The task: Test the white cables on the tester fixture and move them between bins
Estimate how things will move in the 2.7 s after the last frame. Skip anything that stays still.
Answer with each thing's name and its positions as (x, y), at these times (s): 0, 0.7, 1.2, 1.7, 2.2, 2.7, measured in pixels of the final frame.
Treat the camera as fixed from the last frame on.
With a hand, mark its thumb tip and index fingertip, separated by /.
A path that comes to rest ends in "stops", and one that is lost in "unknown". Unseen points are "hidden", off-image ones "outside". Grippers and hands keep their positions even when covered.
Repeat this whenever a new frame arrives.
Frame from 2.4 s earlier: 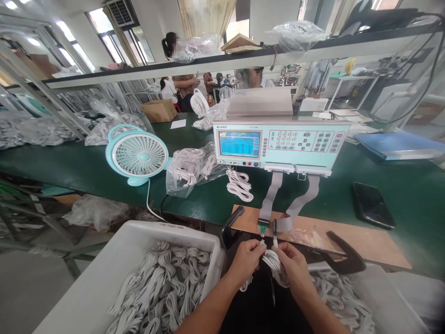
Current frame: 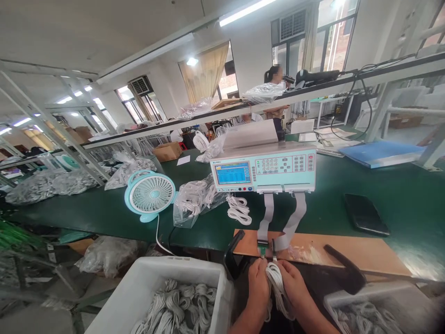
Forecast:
coiled white cable: hidden (284, 320) (296, 313) (286, 322) (282, 294) (276, 283)
right hand: (272, 260)/(274, 269) (340, 325)/(339, 314) (306, 331)/(297, 315) (293, 318)/(285, 316) (276, 270)/(277, 279) (270, 260)/(272, 271)

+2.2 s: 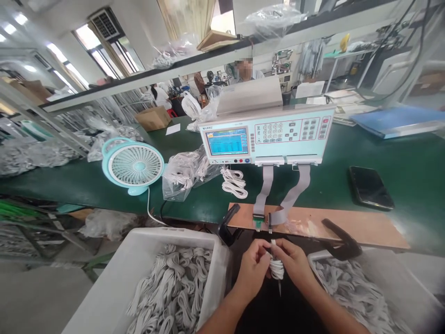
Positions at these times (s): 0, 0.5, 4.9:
coiled white cable: (276, 266) (271, 256) hidden
left hand: (270, 254)/(270, 251) (264, 246)/(266, 246) (267, 260)/(267, 258)
right hand: (272, 245)/(272, 252) (266, 236)/(268, 244) (328, 279)/(337, 285)

